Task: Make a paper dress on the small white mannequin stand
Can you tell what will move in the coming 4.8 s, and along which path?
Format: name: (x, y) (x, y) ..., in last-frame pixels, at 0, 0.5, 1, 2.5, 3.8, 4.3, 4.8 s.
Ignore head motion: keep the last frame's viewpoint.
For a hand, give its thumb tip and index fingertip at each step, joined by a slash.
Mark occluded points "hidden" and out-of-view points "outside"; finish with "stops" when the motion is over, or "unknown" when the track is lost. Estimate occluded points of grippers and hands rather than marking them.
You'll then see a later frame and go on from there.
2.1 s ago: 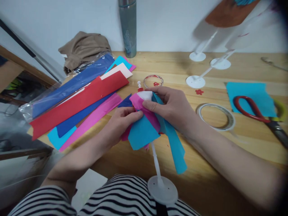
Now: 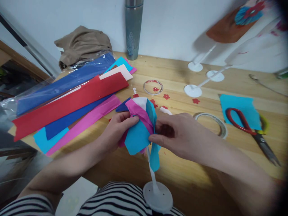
small white mannequin stand with colorful paper dress: (142, 130) (142, 130) (142, 130) (142, 131) (136, 134) (140, 131) (141, 128)
right hand: (150, 134)/(163, 137) (165, 133)/(176, 136) (176, 124)/(175, 133) (141, 137)/(144, 138) (151, 124)/(124, 107) (151, 127)/(143, 100) (168, 108)/(158, 100)

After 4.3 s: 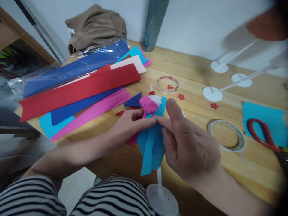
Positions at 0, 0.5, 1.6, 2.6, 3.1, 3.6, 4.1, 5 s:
small white mannequin stand with colorful paper dress: (153, 130) (154, 127) (154, 124) (156, 132) (158, 137) (158, 134) stops
right hand: (165, 127)/(173, 94) (192, 108)/(179, 97) (171, 123)/(171, 136) (166, 123)/(156, 126) (169, 123)/(150, 126) (164, 121)/(156, 129) (170, 117)/(166, 125) (164, 119)/(164, 127)

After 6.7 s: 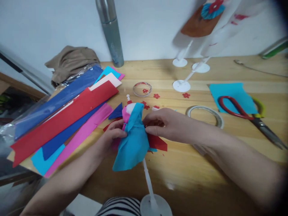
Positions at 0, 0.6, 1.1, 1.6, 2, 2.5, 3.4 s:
left hand: (131, 135)/(136, 127) (132, 124)/(132, 126) (135, 125)/(135, 128) (132, 126)/(133, 127) (135, 126)/(133, 128) (139, 130)/(134, 131) (131, 126)/(133, 129)

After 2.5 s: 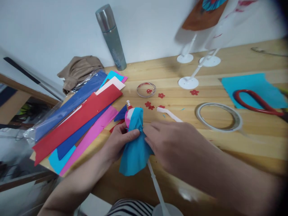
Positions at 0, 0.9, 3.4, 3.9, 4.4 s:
small white mannequin stand with colorful paper dress: (137, 139) (135, 136) (144, 141) (145, 138) (145, 136)
left hand: (143, 131)/(139, 132) (134, 127)/(137, 130) (142, 133)/(145, 136) (141, 130)/(143, 138) unknown

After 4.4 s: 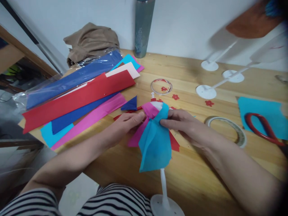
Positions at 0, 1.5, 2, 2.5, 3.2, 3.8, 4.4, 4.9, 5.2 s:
small white mannequin stand with colorful paper dress: (157, 132) (147, 126) (145, 125) (144, 124) (149, 126) (150, 130) (151, 126) stops
right hand: (156, 122)/(153, 124) (163, 122)/(154, 122) (169, 121)/(162, 124) (164, 124)/(157, 127) (161, 117)/(164, 134) (154, 128)/(166, 134) (164, 127)/(165, 136) (162, 123)/(165, 135) (161, 123)/(165, 132)

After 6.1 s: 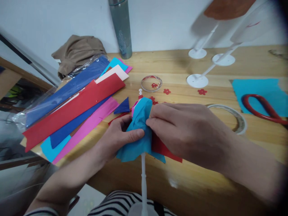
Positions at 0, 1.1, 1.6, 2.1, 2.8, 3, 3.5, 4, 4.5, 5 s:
right hand: (155, 121)/(155, 133) (156, 119)/(156, 133) (159, 116)/(163, 127) (158, 128)/(161, 137) (158, 136)/(152, 146) (164, 135)/(159, 145) (155, 128)/(161, 141) (161, 136)/(164, 143) (150, 139)/(167, 158) (142, 133)/(164, 148)

